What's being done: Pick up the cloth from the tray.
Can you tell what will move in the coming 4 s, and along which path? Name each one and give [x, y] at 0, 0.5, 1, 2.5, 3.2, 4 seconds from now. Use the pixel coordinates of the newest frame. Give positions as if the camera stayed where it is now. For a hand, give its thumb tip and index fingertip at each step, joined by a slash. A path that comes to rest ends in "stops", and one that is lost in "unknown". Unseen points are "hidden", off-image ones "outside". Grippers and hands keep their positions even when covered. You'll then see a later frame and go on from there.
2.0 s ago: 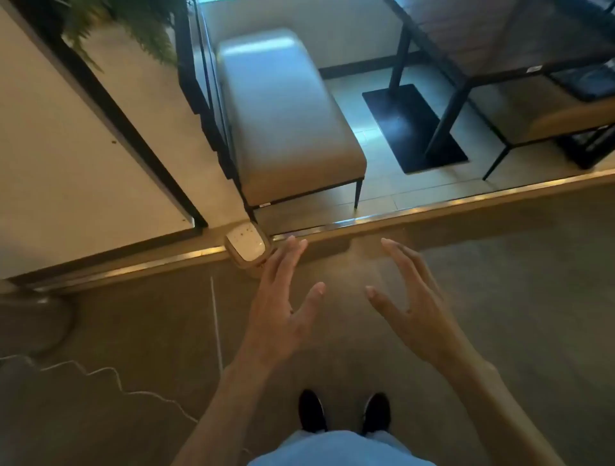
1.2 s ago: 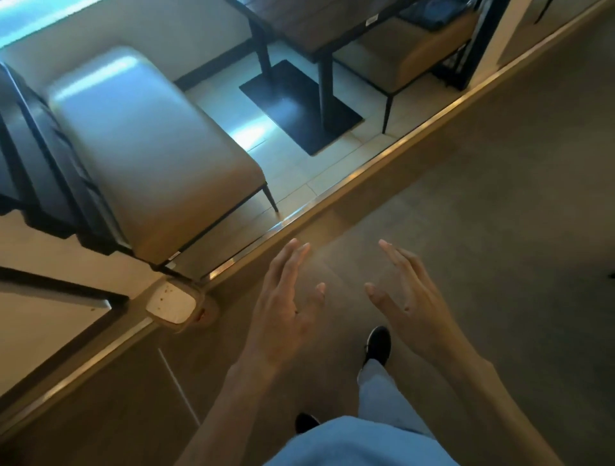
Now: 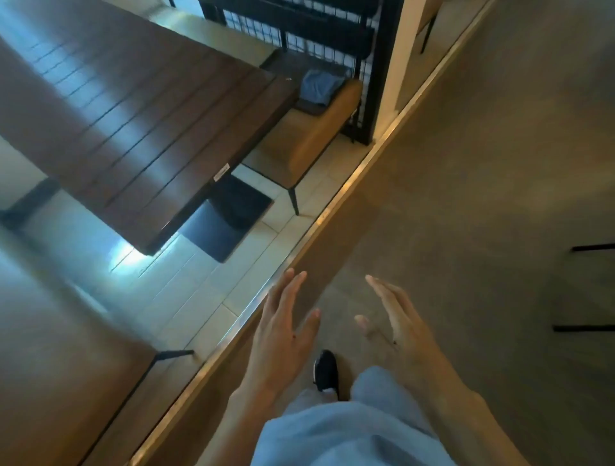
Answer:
blue cloth: [320, 86] [320, 86] [320, 86] [320, 86] [323, 88] [323, 3]
left hand: [322, 311]/[304, 272] [363, 165]/[351, 139] [379, 75]/[363, 61] [306, 82]/[291, 81] [308, 81]/[305, 86] [306, 1]/[303, 0]
right hand: [360, 316]/[368, 274] [399, 160]/[400, 142] [413, 66]/[410, 57] [312, 72]/[304, 69] [327, 74]/[321, 76] outside

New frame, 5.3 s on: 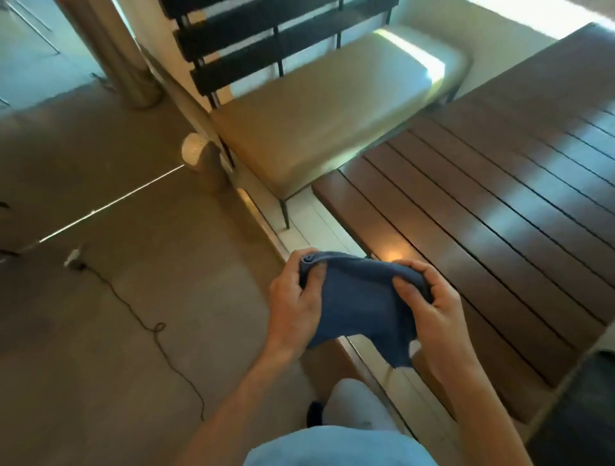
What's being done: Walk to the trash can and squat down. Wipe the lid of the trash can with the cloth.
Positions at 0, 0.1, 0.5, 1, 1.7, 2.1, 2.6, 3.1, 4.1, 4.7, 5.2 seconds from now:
blue cloth: [361, 300] [331, 278] [227, 195] [146, 132] [72, 73] [82, 51] [90, 29] [76, 23] [76, 67] [132, 111] [167, 141]
left hand: [323, 256]/[328, 252] [291, 241]/[296, 234] [190, 174]/[197, 172] [109, 121]/[115, 118] [48, 60]/[53, 58] [61, 36]/[63, 34] [85, 18]/[86, 21] [63, 11]/[80, 28] [71, 63]/[88, 61] [127, 109]/[137, 108] [165, 142]/[169, 135]
right hand: [398, 283]/[392, 268] [363, 261]/[359, 247] [252, 176]/[246, 166] [164, 114]/[154, 105] [94, 65]/[84, 54] [100, 43]/[97, 41] [94, 27]/[97, 25] [63, 17]/[86, 21] [82, 60]/[85, 57] [134, 108]/[138, 105] [170, 138]/[173, 134]

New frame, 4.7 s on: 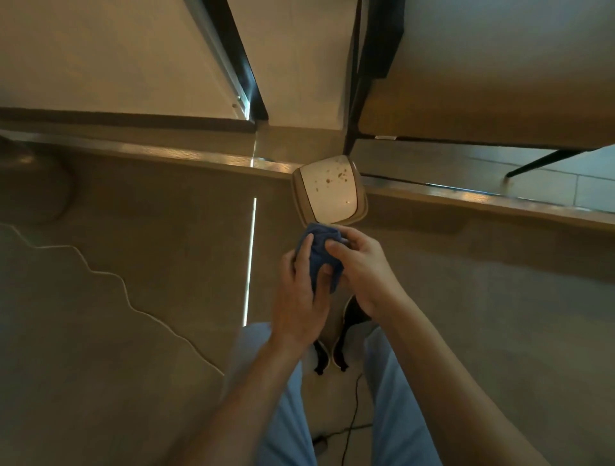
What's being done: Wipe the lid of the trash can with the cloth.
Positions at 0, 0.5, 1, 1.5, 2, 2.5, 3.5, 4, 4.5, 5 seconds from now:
blue cloth: [322, 254] [319, 228] [309, 203] [311, 198] [310, 187] [308, 194] [310, 195] [309, 196] [309, 194] [309, 189]
left hand: [325, 262]/[307, 234] [320, 233]/[308, 215] [307, 205]/[298, 191] [312, 195]/[302, 180] [308, 167]/[309, 157] [313, 199]/[304, 182] [312, 190]/[308, 174] [314, 199]/[309, 182] [318, 206]/[311, 187] [317, 200]/[311, 182]
right hand: [330, 242]/[322, 228] [321, 218]/[319, 208] [346, 176]/[340, 172] [338, 160]/[333, 163] stops

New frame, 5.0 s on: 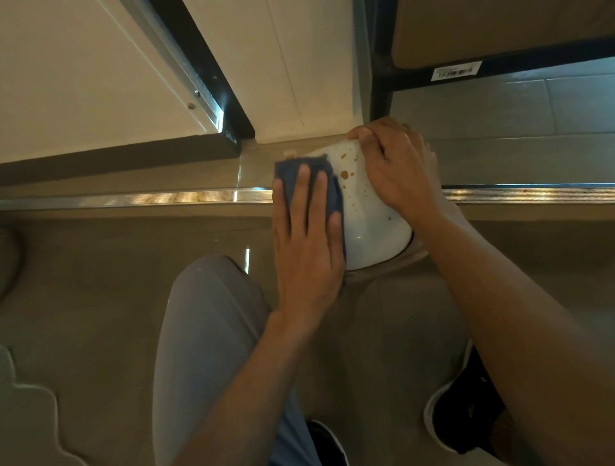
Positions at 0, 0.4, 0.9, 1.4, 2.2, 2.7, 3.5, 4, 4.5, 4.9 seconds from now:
blue cloth: [309, 197] [314, 201] [301, 211] [304, 230] [296, 195] [309, 211] [314, 213] [310, 206] [298, 204] [306, 222]
left hand: [329, 216]/[312, 181] [292, 151]/[295, 137] [277, 162]/[278, 144] [287, 206]/[276, 177] [305, 187]/[292, 155] [295, 185]/[280, 154] [298, 160]/[288, 137] [297, 141]/[306, 133] [282, 140]/[299, 140] [290, 197]/[279, 168]

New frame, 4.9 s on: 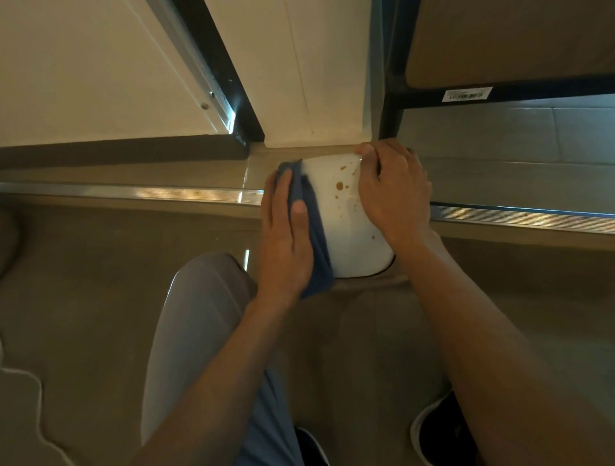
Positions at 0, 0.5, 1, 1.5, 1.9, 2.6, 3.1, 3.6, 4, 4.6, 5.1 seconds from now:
blue cloth: [309, 229] [313, 259] [315, 256] [308, 223] [300, 210] [308, 192] [306, 187] [325, 176] [314, 174] [317, 179] [316, 206]
left hand: [296, 203]/[287, 173] [294, 241]/[273, 213] [297, 233]/[274, 206] [289, 186]/[282, 162] [279, 159]/[287, 150] [302, 175]/[309, 155] [303, 148]/[317, 147] [317, 149]/[328, 148] [306, 145]/[322, 150] [299, 165]/[313, 160] [352, 145]/[362, 141]
right hand: [372, 149]/[362, 154] [371, 149]/[360, 151] [372, 149]/[361, 151] [374, 148]/[362, 150] [373, 147]/[361, 150] [374, 147]/[364, 152] [373, 146]/[365, 152] [375, 146]/[366, 152] [376, 148]/[366, 151] [389, 139]/[367, 141] [392, 147]/[373, 141]

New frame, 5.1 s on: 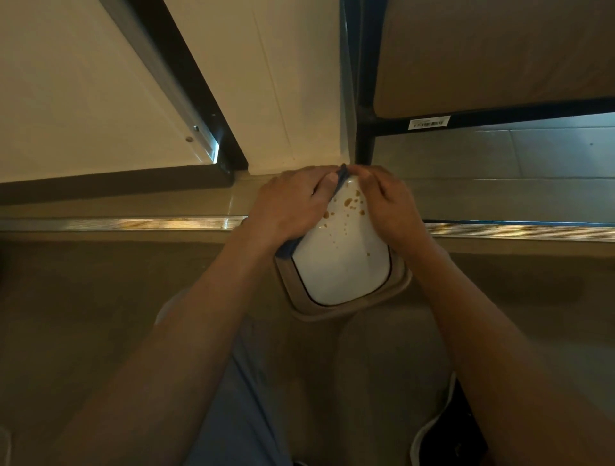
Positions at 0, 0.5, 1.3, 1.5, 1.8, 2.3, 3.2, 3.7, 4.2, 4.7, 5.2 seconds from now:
blue cloth: [300, 229] [318, 192] [316, 195] [304, 205] [307, 201] [300, 215] [308, 219] [298, 210] [296, 213] [305, 209] [314, 207]
left hand: [329, 171]/[339, 166] [332, 174]/[348, 166] [337, 181]/[347, 168] [329, 172]/[338, 166] [330, 175]/[339, 167] [337, 168]/[342, 171] [343, 164]/[346, 170] [330, 169]/[339, 167] [315, 178]/[326, 168] [311, 189]/[324, 170] [316, 198]/[327, 173]
right hand: [366, 171]/[349, 166] [369, 169]/[357, 162] [366, 170]/[378, 139] [368, 170]/[375, 143] [366, 172]/[371, 149] [366, 172]/[369, 150] [367, 171]/[370, 150] [365, 171]/[368, 153] stops

